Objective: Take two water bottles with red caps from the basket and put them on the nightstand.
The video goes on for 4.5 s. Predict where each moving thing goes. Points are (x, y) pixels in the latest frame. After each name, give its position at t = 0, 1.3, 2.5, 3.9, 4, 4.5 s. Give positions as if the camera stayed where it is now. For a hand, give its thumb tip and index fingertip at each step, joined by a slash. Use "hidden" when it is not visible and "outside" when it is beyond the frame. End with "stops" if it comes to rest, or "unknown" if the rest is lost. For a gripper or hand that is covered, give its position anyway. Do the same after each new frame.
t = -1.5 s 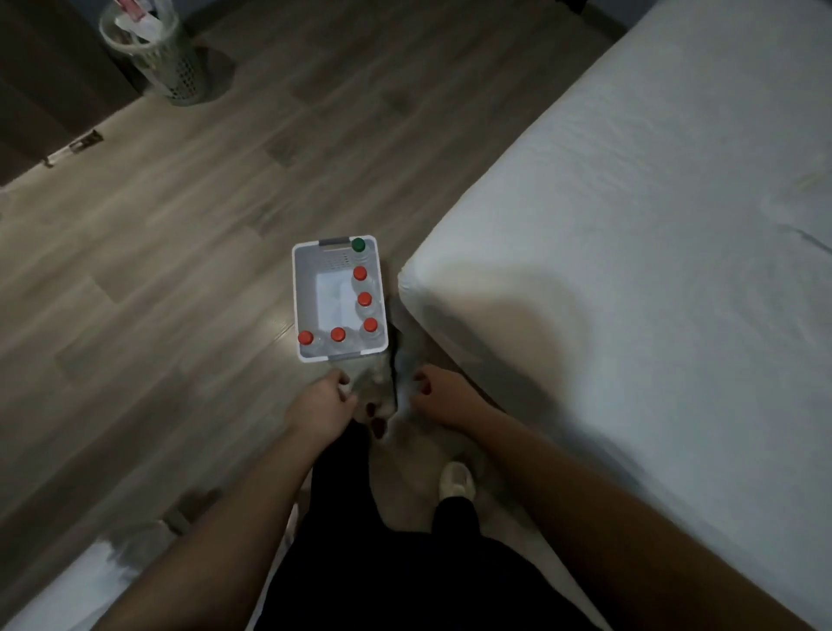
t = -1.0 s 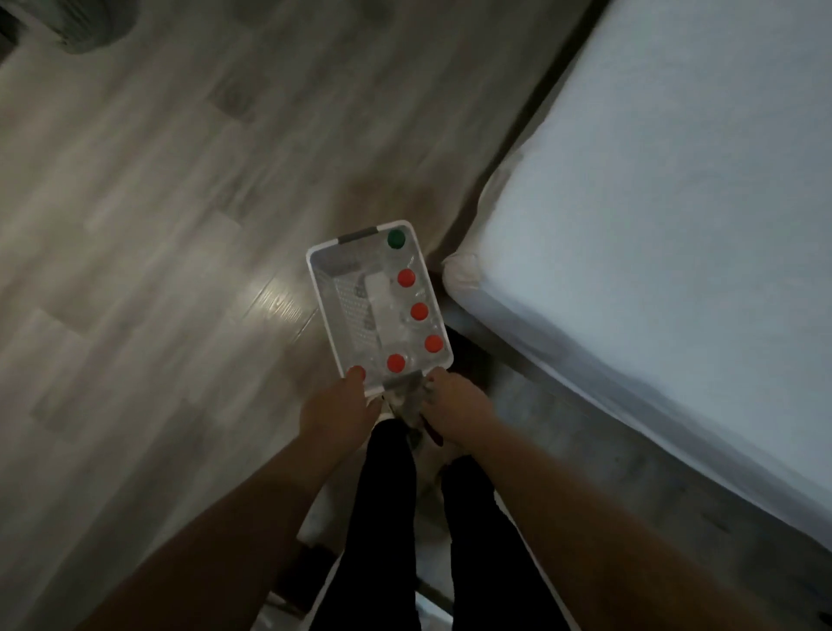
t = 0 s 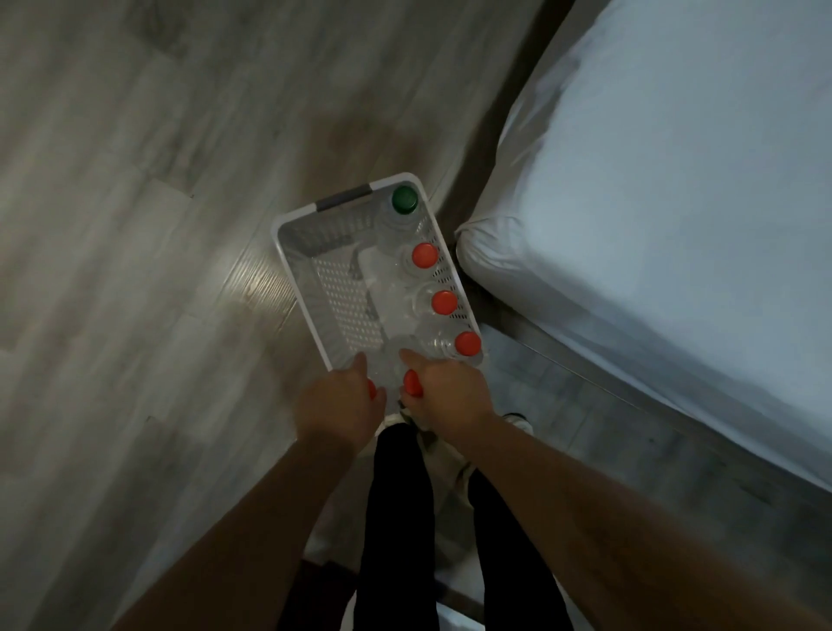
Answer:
red-capped water bottle: (374, 386) outside outside outside outside outside
red-capped water bottle: (411, 377) outside outside outside outside outside
left hand: (383, 374)/(365, 348) outside unknown
right hand: (399, 382)/(398, 344) outside outside outside outside outside

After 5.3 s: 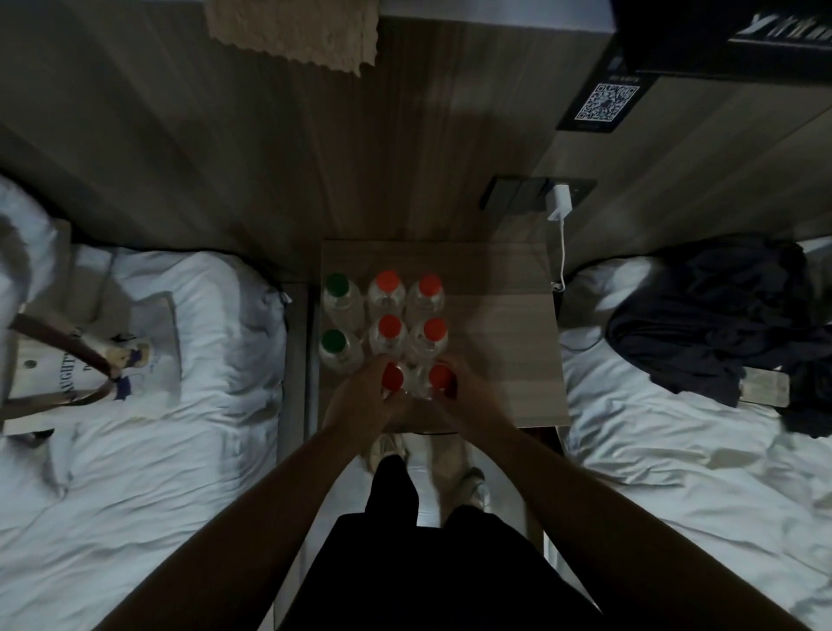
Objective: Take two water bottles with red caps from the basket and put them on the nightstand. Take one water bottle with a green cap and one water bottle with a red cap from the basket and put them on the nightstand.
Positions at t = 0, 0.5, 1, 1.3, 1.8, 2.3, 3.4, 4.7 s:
left hand: (411, 388)/(404, 365) (411, 495)/(382, 475) outside outside outside outside outside outside
right hand: (424, 382)/(431, 366) (479, 465)/(473, 427) (524, 613)/(492, 570) outside outside outside outside outside

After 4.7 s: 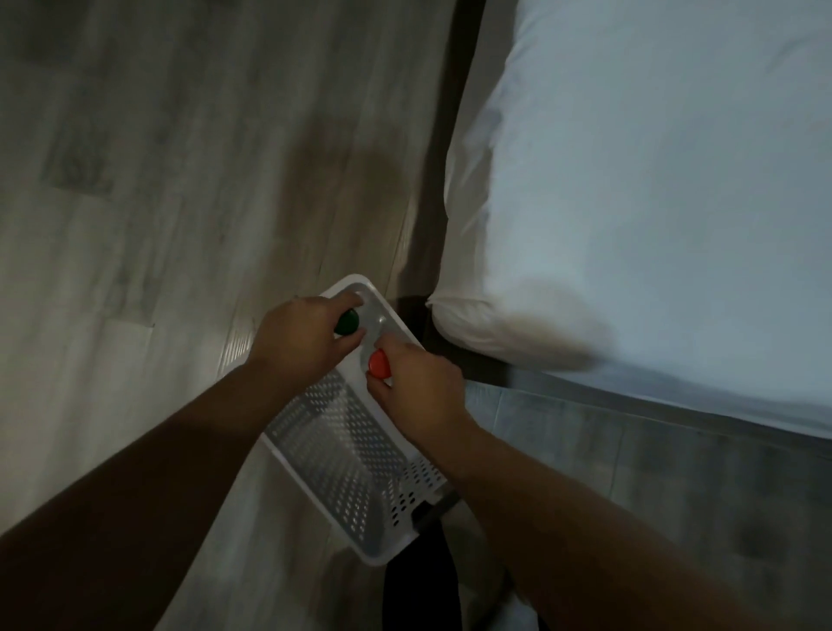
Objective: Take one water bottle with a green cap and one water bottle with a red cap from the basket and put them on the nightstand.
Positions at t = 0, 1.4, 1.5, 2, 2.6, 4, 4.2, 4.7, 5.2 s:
green-capped water bottle: (350, 327) outside outside outside outside outside outside outside outside
red-capped water bottle: (381, 366) outside outside outside outside outside outside outside outside

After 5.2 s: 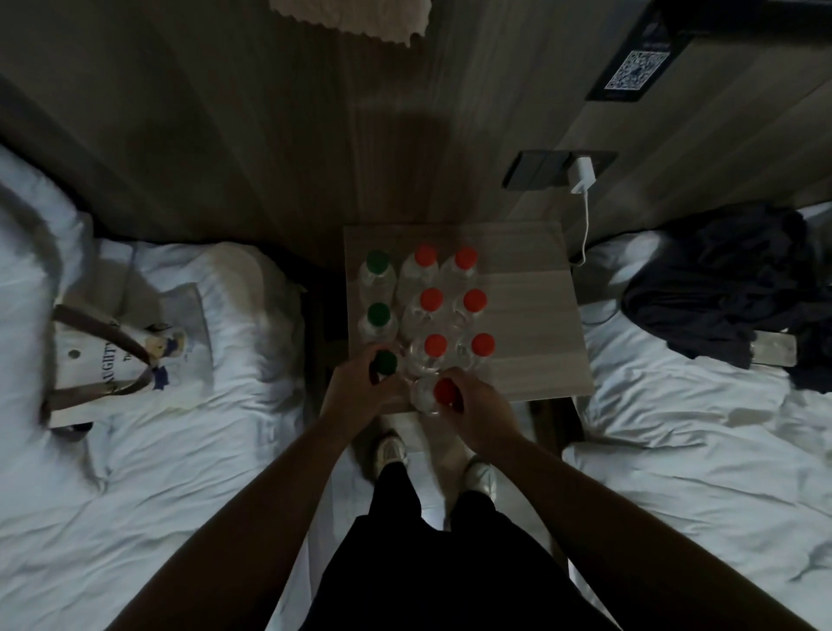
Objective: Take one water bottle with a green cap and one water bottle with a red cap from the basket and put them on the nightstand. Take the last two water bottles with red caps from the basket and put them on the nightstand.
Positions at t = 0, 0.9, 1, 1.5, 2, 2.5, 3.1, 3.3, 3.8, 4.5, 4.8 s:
left hand: (402, 373)/(391, 347) (483, 606)/(445, 592) outside/(456, 625) outside outside outside outside outside outside outside outside
right hand: (434, 402)/(438, 380) (558, 513)/(543, 483) (565, 533)/(546, 501) outside outside outside outside outside outside outside outside

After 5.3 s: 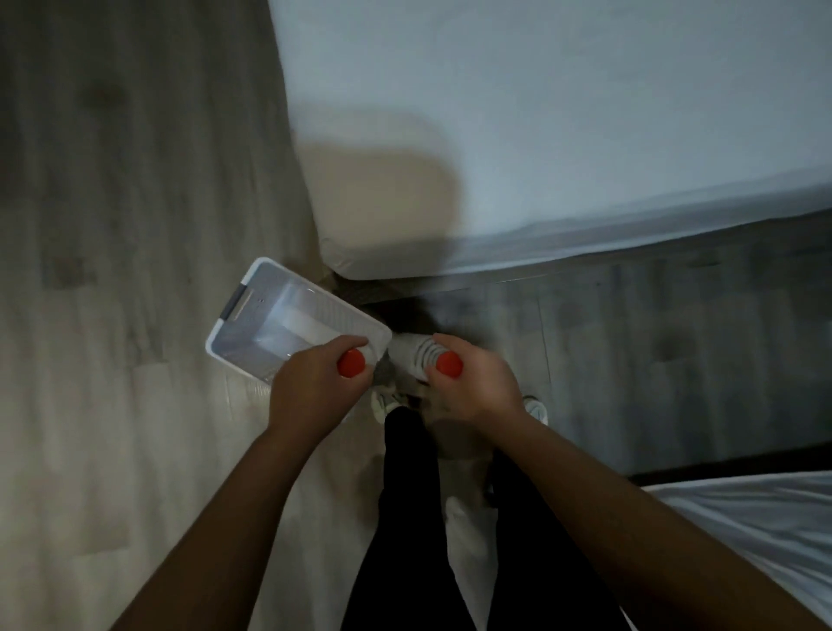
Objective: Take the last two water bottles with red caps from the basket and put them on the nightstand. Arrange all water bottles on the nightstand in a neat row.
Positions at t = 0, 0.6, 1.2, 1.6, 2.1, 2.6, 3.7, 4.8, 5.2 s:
red-capped water bottle: (359, 359) (807, 471) outside outside outside outside outside outside outside
red-capped water bottle: (424, 358) outside outside outside outside outside outside outside outside
left hand: (373, 364)/(366, 334) outside outside outside outside outside outside outside outside
right hand: (430, 364)/(434, 335) outside outside outside outside outside outside outside outside

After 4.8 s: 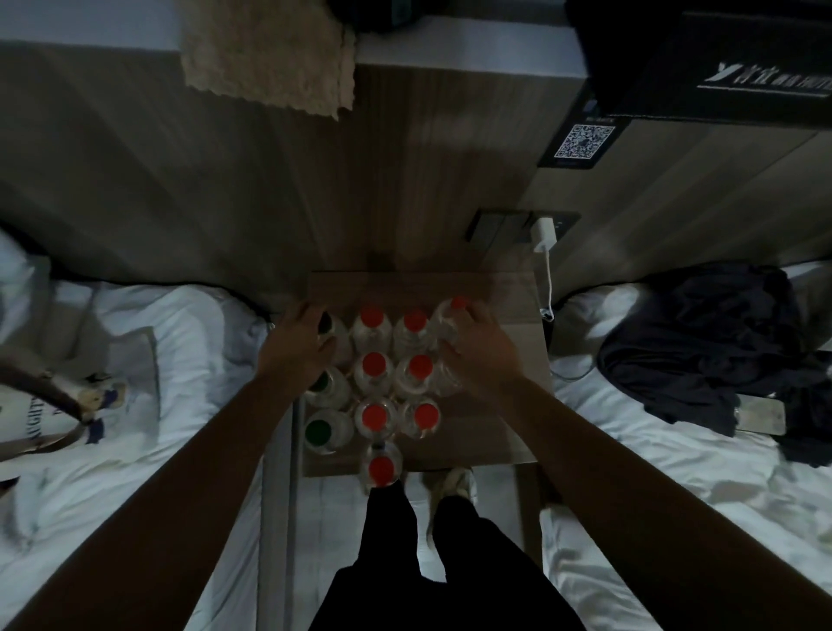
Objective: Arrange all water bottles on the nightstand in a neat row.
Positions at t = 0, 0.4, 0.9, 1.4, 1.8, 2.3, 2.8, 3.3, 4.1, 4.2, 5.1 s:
red-capped water bottle: (451, 320) (451, 320) (451, 320) (451, 320) (451, 320) (451, 320) (451, 320) (451, 320) (453, 317) (452, 316) (425, 254)
green-capped water bottle: (330, 336) (333, 332) (332, 334) (327, 307) (317, 263) (314, 253) (313, 248) (324, 250) stops
red-capped water bottle: (372, 330) (372, 330) (368, 327) (370, 301) (361, 264) (351, 254) (352, 253) (354, 256) (354, 256) (354, 256) hidden
red-capped water bottle: (413, 333) (413, 333) (413, 333) (413, 333) (413, 333) (413, 333) (413, 333) (413, 333) (417, 327) (412, 322) (392, 256)
left hand: (333, 340)/(325, 309) (336, 326)/(319, 310) (342, 326)/(323, 306) (341, 291)/(327, 290) (324, 243)/(313, 239) (319, 235)/(311, 228) (324, 258)/(294, 225) (394, 307)/(391, 290) (435, 326)/(423, 310) (427, 320)/(420, 307) (405, 247)/(400, 232)
right hand: (439, 342)/(445, 312) (378, 328)/(378, 294) (360, 333)/(361, 313) (358, 291)/(368, 280) (349, 252)/(361, 244) (336, 242)/(344, 232) (356, 255)/(361, 221) (427, 300)/(423, 277) (440, 317)/(439, 294) (438, 319)/(438, 298) (418, 245)/(424, 235)

